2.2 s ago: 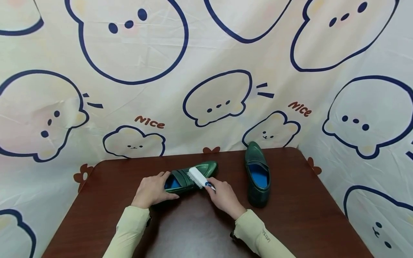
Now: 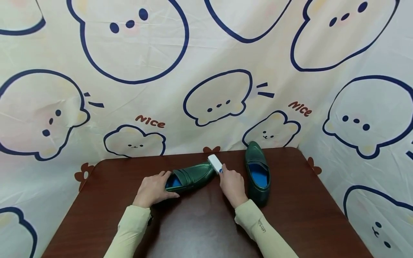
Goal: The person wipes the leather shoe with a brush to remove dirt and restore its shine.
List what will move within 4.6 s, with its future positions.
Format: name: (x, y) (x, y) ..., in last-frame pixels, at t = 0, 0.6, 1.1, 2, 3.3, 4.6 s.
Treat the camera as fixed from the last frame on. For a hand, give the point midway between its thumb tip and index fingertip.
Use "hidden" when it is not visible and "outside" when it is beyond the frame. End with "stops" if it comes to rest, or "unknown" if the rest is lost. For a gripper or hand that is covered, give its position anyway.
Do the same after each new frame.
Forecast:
white shoe brush: (217, 167) (200, 174) (217, 166) (216, 167) (205, 171) (216, 161)
left hand: (170, 184) (170, 184) (171, 184) (171, 184) (157, 178) (163, 174)
right hand: (216, 169) (200, 177) (216, 169) (214, 171) (205, 173) (215, 164)

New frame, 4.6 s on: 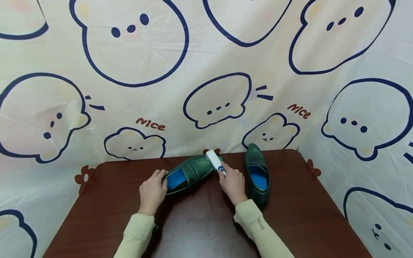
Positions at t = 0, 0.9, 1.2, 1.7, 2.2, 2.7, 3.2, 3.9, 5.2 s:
white shoe brush: (216, 163) (211, 166) (222, 162) (196, 169) (214, 165) (222, 163) (218, 162) (211, 164) (214, 164)
left hand: (163, 176) (164, 177) (164, 177) (163, 177) (163, 176) (163, 176) (162, 174) (174, 187) (162, 184)
right hand: (215, 166) (209, 169) (220, 167) (196, 174) (212, 170) (220, 169) (217, 166) (210, 168) (214, 169)

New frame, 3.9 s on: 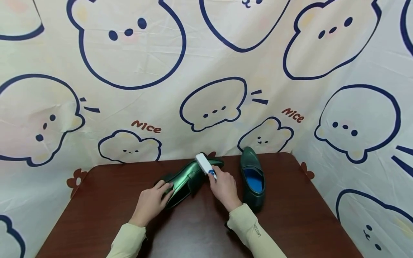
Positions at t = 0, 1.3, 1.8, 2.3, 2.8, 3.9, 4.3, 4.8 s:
white shoe brush: (207, 167) (210, 167) (211, 167) (206, 168) (168, 188) (175, 181) (170, 184) (189, 173)
left hand: (169, 190) (158, 187) (158, 176) stops
right hand: (206, 170) (210, 172) (210, 173) (203, 174) (168, 192) (176, 187) (170, 189) (187, 177)

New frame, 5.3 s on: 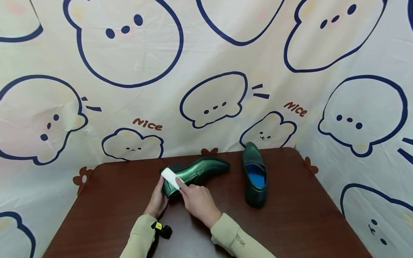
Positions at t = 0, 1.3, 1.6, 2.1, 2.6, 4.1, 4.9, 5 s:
white shoe brush: (173, 181) (192, 176) (194, 173) (185, 180) (192, 172) (202, 167) (211, 165) (203, 168)
right hand: (175, 185) (191, 181) (194, 178) (187, 185) (192, 178) (201, 173) (208, 170) (203, 173)

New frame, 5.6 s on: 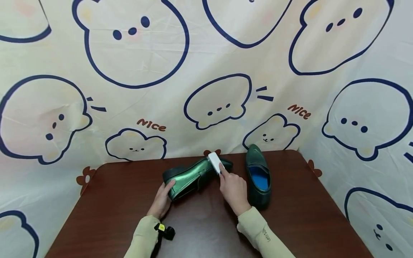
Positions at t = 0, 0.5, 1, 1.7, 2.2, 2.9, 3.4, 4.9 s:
white shoe brush: (217, 165) (204, 173) (215, 166) (201, 166) (223, 163) (210, 162) (217, 161) (223, 162)
right hand: (215, 170) (204, 176) (214, 170) (201, 170) (221, 167) (209, 166) (215, 164) (219, 165)

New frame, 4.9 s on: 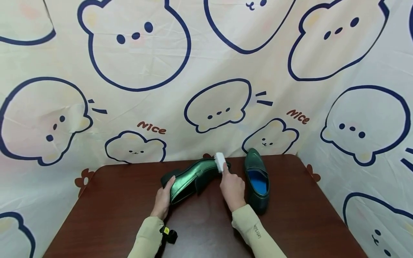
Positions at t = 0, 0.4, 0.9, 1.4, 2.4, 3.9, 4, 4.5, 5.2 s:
white shoe brush: (222, 165) (228, 165) (215, 165) (233, 169) (230, 167) (217, 163) (209, 164) (215, 163) (218, 161)
right hand: (218, 168) (224, 169) (214, 169) (230, 173) (226, 171) (216, 167) (208, 167) (212, 167) (216, 166)

